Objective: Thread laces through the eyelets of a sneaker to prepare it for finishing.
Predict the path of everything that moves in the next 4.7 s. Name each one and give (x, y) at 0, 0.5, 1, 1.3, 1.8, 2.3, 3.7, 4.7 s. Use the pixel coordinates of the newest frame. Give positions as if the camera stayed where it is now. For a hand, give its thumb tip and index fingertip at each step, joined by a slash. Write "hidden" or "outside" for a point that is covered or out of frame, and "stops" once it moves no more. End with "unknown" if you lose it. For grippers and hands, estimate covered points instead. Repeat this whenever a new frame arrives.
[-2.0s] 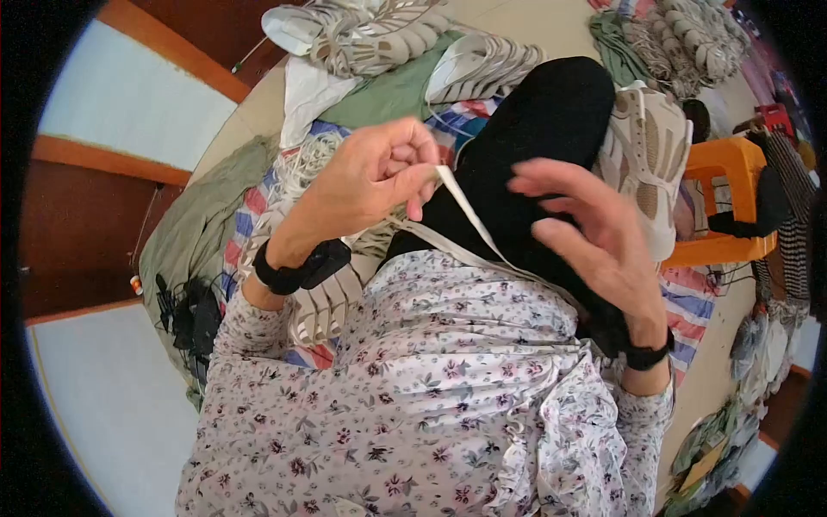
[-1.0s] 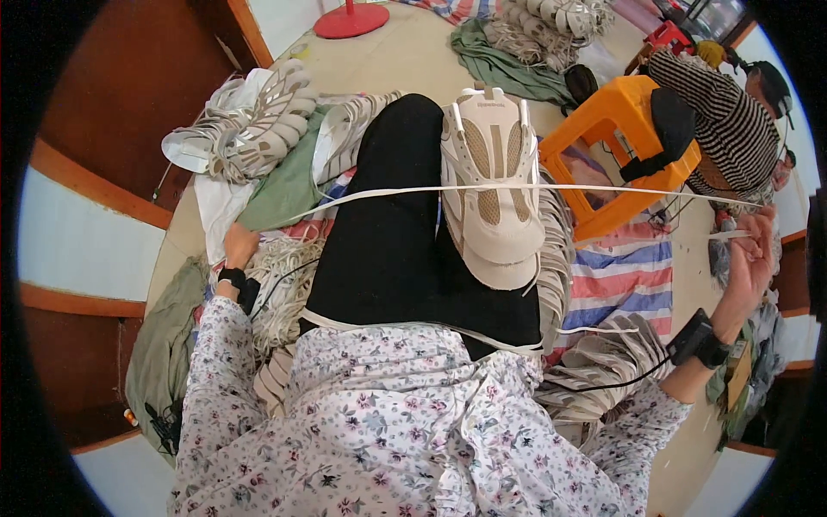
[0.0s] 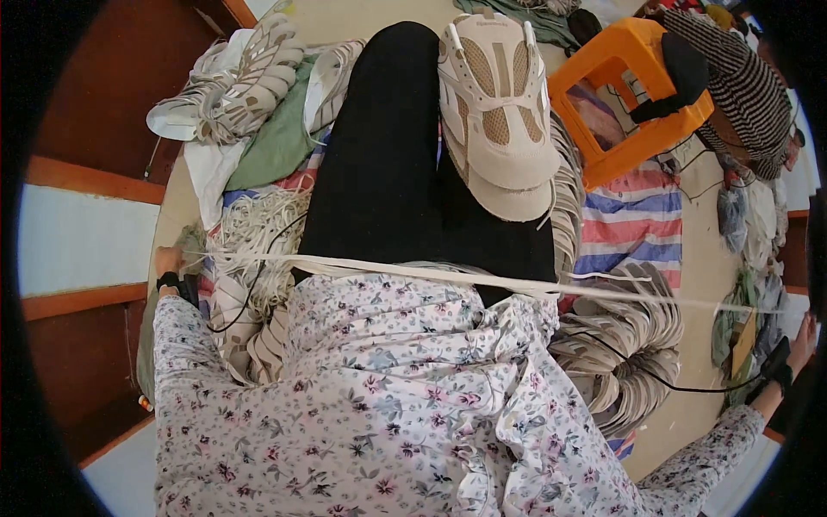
flat cream shoelace: (491, 280) (505, 103) (512, 103) (510, 105) (505, 106) (491, 113) (448, 106) (442, 104)
left hand: (179, 253)/(175, 257) (350, 231)/(376, 232) (616, 473)/(654, 470) (611, 454)/(658, 457) (458, 176)/(488, 151) (467, 123)/(467, 81) (454, 107)/(464, 95) (85, 215)/(83, 209)

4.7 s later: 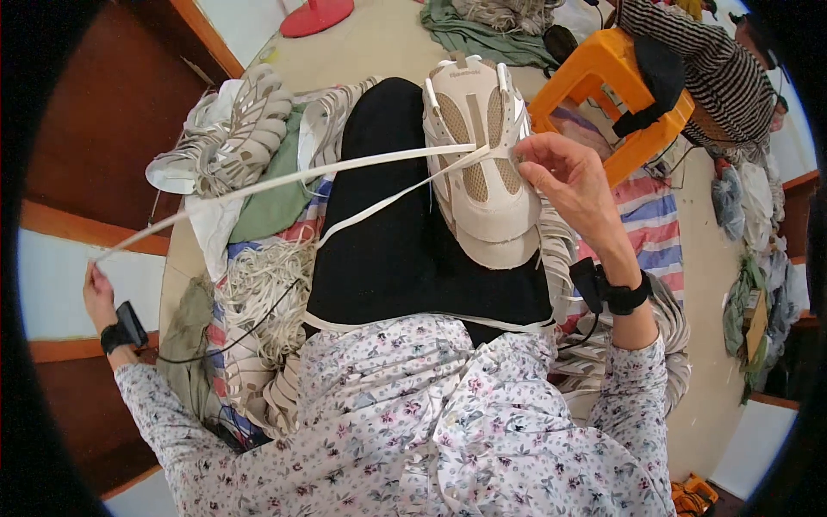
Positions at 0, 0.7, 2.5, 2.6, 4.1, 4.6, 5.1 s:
flat cream shoelace: (426, 153) (399, 130) (544, 215) (541, 214) (486, 225) (477, 213) (485, 211)
beige mesh sneaker upper: (478, 151) (448, 143) stops
left hand: (94, 269)/(91, 262) (78, 300)/(74, 285) (537, 232)/(548, 215) (532, 231)/(538, 222) (465, 225)/(471, 242) (401, 219)/(412, 235) (401, 220)/(410, 237)
right hand: (523, 165)/(518, 153) (502, 113)/(503, 119) (568, 197)/(559, 200) (568, 195)/(558, 199) (531, 201)/(523, 207) (561, 181)/(551, 188) (576, 178)/(561, 184)

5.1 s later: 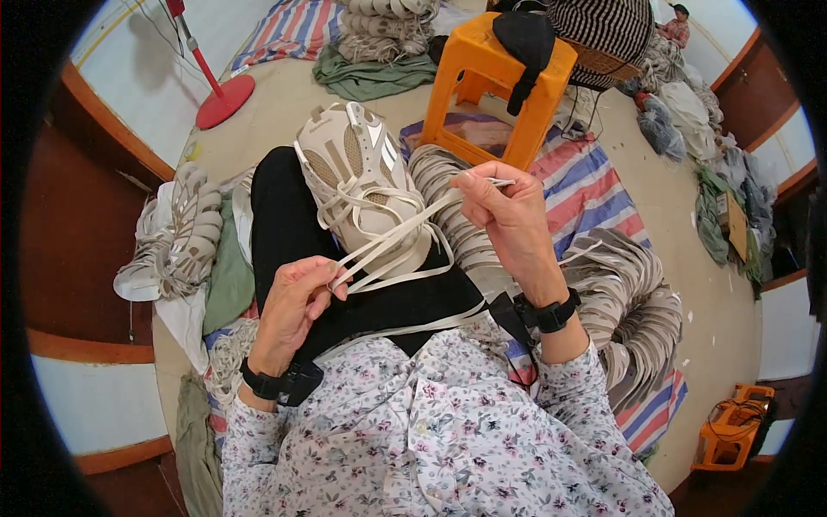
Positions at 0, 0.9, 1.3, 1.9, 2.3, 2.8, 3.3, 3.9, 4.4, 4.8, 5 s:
flat cream shoelace: (398, 233) (295, 172) (316, 151) (341, 127) (315, 137) (318, 138) (374, 170) (353, 170) (319, 188) (336, 179) (391, 220)
beige mesh sneaker upper: (362, 185) (362, 185) (362, 185) (348, 183) stops
left hand: (330, 263)/(344, 276) (100, 194)/(127, 152) unknown
right hand: (469, 174)/(458, 185) (475, 125)/(454, 130) (409, 177)/(404, 180) (362, 162)/(367, 158) (378, 144)/(378, 142) (346, 163)/(333, 143) (598, 114)/(583, 100) (448, 171)/(440, 155) (439, 166)/(431, 170) (472, 124)/(462, 144) (440, 171)/(426, 189)

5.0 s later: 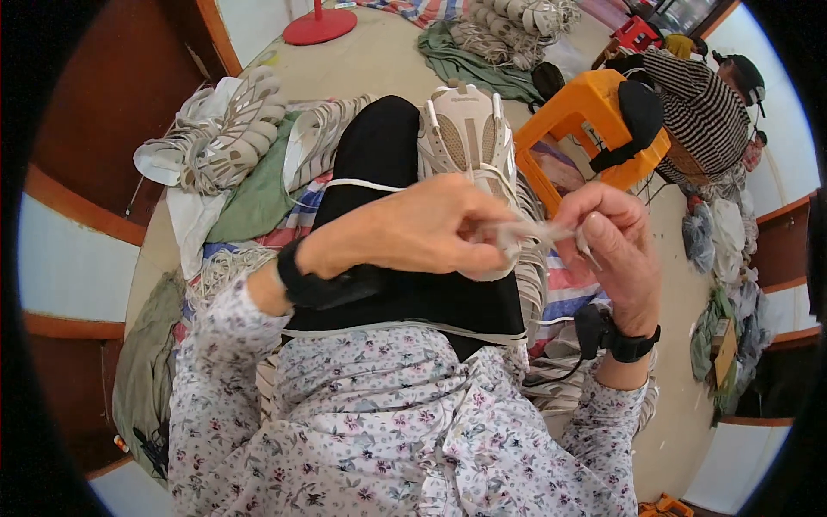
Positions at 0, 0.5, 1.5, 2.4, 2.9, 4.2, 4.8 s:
flat cream shoelace: (523, 230) (410, 251) (473, 172) (458, 183) (452, 144) (478, 167) (483, 167)
left hand: (499, 265)/(539, 214) (242, 232)/(250, 227) (366, 209)/(354, 228) unknown
right hand: (594, 214)/(568, 220) (561, 222)/(568, 224) (555, 220)/(550, 226) (689, 315)/(688, 306) (700, 305)/(698, 293) (566, 215)/(557, 216) (544, 193)/(537, 190)

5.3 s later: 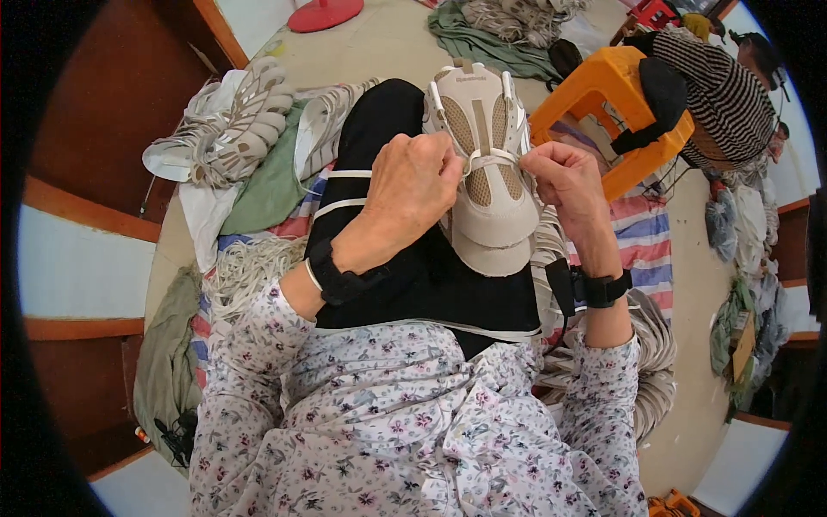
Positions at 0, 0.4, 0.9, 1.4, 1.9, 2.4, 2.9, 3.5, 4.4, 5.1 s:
flat cream shoelace: (490, 155) (493, 157) (491, 161) (507, 162) (511, 160) (515, 154) (501, 155) (485, 163) (460, 183) (442, 196)
left hand: (455, 157)/(443, 168) (457, 157)/(445, 168) (461, 157)/(458, 165) (476, 156)/(473, 160) (476, 157)/(472, 163) (477, 156)/(475, 162) (469, 161)/(469, 172) (477, 170)/(470, 172) (453, 191)/(454, 167) (445, 193)/(451, 169)
right hand: (527, 158)/(529, 164) (520, 151)/(524, 153) (518, 147)/(517, 145) (528, 144)/(536, 152) (533, 147)/(544, 153) (536, 146)/(542, 152) (503, 92)/(504, 89) (493, 153)/(487, 147) (476, 174)/(474, 165) (475, 169)/(474, 165)

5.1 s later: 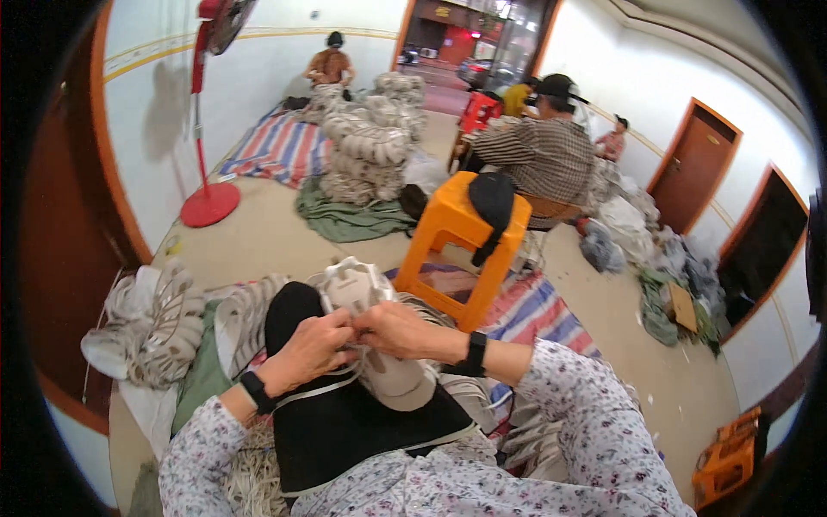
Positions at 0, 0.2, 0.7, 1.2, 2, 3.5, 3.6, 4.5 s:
flat cream shoelace: (351, 362) (358, 363) (356, 361) (366, 350) (366, 341) (348, 327) (348, 327) (370, 322)
left hand: (353, 359)/(350, 340) (354, 357)/(349, 343) (356, 352)/(349, 341) (357, 344)/(352, 332) (378, 309)/(384, 301) unknown
right hand: (367, 334)/(366, 331) (363, 337)/(362, 335) (363, 335)/(358, 327) (375, 331)/(372, 327) (385, 296)/(381, 285) (403, 318)/(398, 311) (401, 317)/(397, 310) (397, 296)/(391, 298)

